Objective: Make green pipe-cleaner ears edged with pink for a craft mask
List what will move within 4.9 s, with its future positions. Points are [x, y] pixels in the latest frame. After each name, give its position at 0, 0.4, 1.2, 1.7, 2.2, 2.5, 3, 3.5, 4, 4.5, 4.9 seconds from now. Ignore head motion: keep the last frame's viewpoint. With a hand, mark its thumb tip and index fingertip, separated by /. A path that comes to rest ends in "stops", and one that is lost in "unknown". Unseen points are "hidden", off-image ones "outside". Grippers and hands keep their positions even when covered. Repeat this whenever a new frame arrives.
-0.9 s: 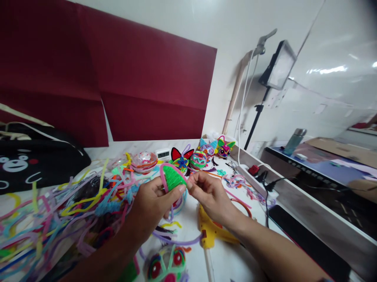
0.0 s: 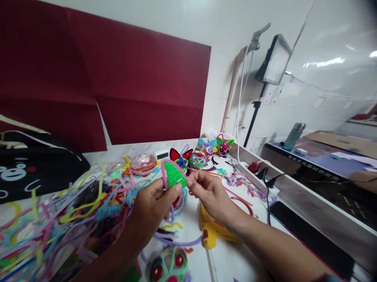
green pipe-cleaner ear with pink edge: [173, 175] [175, 173] [175, 173] [174, 174] [172, 171] [172, 171] [175, 173] [177, 177] [174, 189] [178, 181] [178, 185]
left hand: [179, 185]/[177, 194] [181, 186]/[179, 198] [181, 186]/[181, 198] [181, 186]/[180, 198] [179, 185]/[177, 198] [177, 183]/[176, 196] [179, 187]/[178, 197] [168, 178]/[171, 167] [172, 186]/[175, 187] [177, 182]/[178, 180] [172, 179]/[175, 183]
right hand: [187, 181]/[188, 188] [187, 177]/[189, 186] [188, 178]/[190, 187] [188, 178]/[190, 186] [188, 177]/[188, 184] [187, 179]/[186, 179] [183, 184]/[185, 184] [190, 180]/[192, 191] [184, 194]/[184, 208] [188, 185]/[187, 188] [186, 185]/[188, 189]

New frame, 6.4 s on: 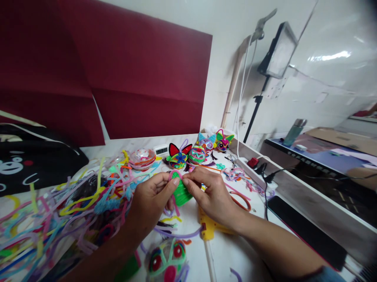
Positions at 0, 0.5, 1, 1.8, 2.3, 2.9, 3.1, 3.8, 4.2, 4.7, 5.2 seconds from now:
green pipe-cleaner ear with pink edge: [180, 190] [181, 191] [181, 188] [179, 182] [180, 178] [182, 186] [179, 179] [176, 175] [179, 175] [179, 167] [175, 170]
left hand: [179, 179]/[179, 184] [179, 180]/[179, 185] [179, 180]/[176, 186] [177, 177]/[177, 177] [174, 175]/[174, 167] [174, 176]/[176, 169] [170, 171]/[169, 165] [167, 168]/[164, 165] [170, 170]/[165, 165] [178, 177]/[176, 180] [176, 176]/[175, 184]
right hand: [186, 182]/[179, 185] [186, 182]/[179, 186] [185, 178]/[179, 182] [183, 182]/[183, 182] [184, 180]/[186, 181] [185, 185]/[184, 182] [193, 168]/[190, 170] [197, 160]/[203, 168] [184, 179]/[193, 186] [186, 173]/[192, 180] [182, 177]/[187, 182]

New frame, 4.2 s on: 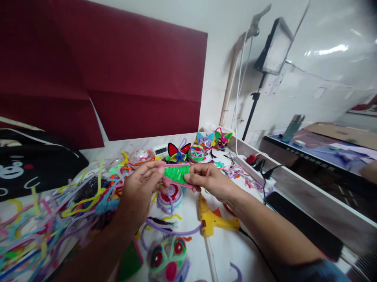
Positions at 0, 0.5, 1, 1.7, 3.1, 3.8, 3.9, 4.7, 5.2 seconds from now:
green pipe-cleaner ear with pink edge: [177, 174] [177, 166] [174, 169] [173, 170] [179, 181] [179, 180] [179, 180] [179, 177] [180, 177]
left hand: [168, 169]/[164, 165] [176, 176]/[175, 179] [174, 175]/[174, 183] [174, 177]/[175, 184] [177, 187]/[177, 198] [177, 186]/[176, 200] [177, 186]/[176, 200] [177, 184]/[174, 190] [178, 186]/[176, 190]
right hand: [182, 177]/[191, 184] [184, 172]/[190, 178] [179, 175]/[186, 181] [180, 175]/[186, 181] [183, 188]/[184, 189] [182, 193]/[183, 191] [182, 192]/[184, 191] [187, 179]/[188, 168] [181, 187]/[190, 170]

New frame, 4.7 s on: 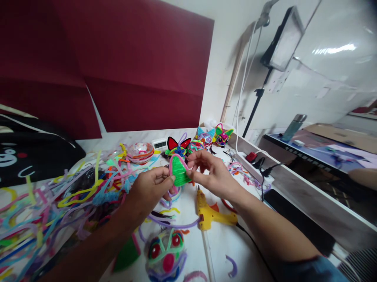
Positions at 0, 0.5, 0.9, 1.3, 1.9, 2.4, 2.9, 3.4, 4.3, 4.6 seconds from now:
green pipe-cleaner ear with pink edge: [179, 171] [180, 171] [181, 170] [182, 168] [178, 165] [177, 164] [174, 165] [176, 167] [185, 171] [184, 168]
left hand: [176, 179]/[174, 184] [177, 181]/[175, 184] [178, 178]/[177, 180] [178, 176]/[177, 180] [173, 172]/[171, 175] [171, 168]/[172, 172] [174, 168]/[173, 173] [175, 168]/[177, 174] [180, 173]/[180, 178] [178, 172]/[177, 178]
right hand: [187, 174]/[188, 162] [180, 181]/[191, 165] [182, 179]/[194, 162] [183, 175]/[195, 159] [188, 163]/[187, 164] [187, 165]/[187, 169] [183, 167]/[184, 171] [187, 161]/[183, 170] [187, 162]/[190, 168] [188, 157]/[190, 168]

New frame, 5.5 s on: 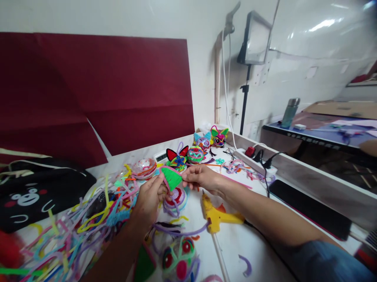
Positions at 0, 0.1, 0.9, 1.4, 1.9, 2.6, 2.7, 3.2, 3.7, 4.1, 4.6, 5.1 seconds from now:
green pipe-cleaner ear with pink edge: [171, 179] [172, 179] [171, 175] [172, 175] [179, 183] [177, 190] [177, 190] [177, 192] [177, 193] [177, 193] [177, 188] [177, 180]
left hand: [170, 175]/[169, 180] [171, 175]/[170, 178] [178, 183]/[174, 177] [179, 185]/[175, 177] [176, 181]/[177, 180] [176, 184]/[174, 184] stops
right hand: [180, 178]/[184, 181] [179, 179]/[183, 182] [178, 179]/[181, 181] [178, 177]/[181, 178] [175, 180]/[183, 180] [173, 186]/[180, 183] [173, 186]/[179, 183] [180, 180]/[181, 181] [177, 182]/[180, 183] [174, 188]/[180, 186] [176, 180]/[183, 181] [182, 167]/[185, 172]

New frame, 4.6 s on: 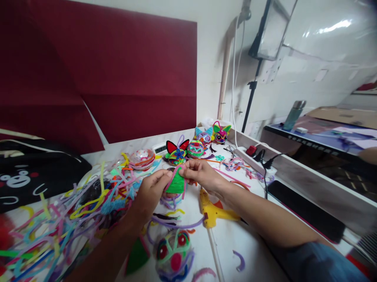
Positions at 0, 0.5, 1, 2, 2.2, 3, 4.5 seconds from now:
green pipe-cleaner ear with pink edge: [176, 181] [176, 173] [172, 167] [159, 160] [160, 161] [153, 181] [120, 214]
left hand: [175, 174]/[175, 179] [176, 175]/[174, 179] [174, 172]/[170, 172] [164, 167]/[160, 168] [162, 167]/[157, 167] [153, 180]/[146, 181] [126, 219]/[119, 211]
right hand: [176, 173]/[183, 174] [184, 160]/[186, 166] [178, 180]/[182, 179] [179, 175]/[182, 176] [181, 176]/[183, 175] [203, 199]/[202, 199] [216, 208]/[213, 207]

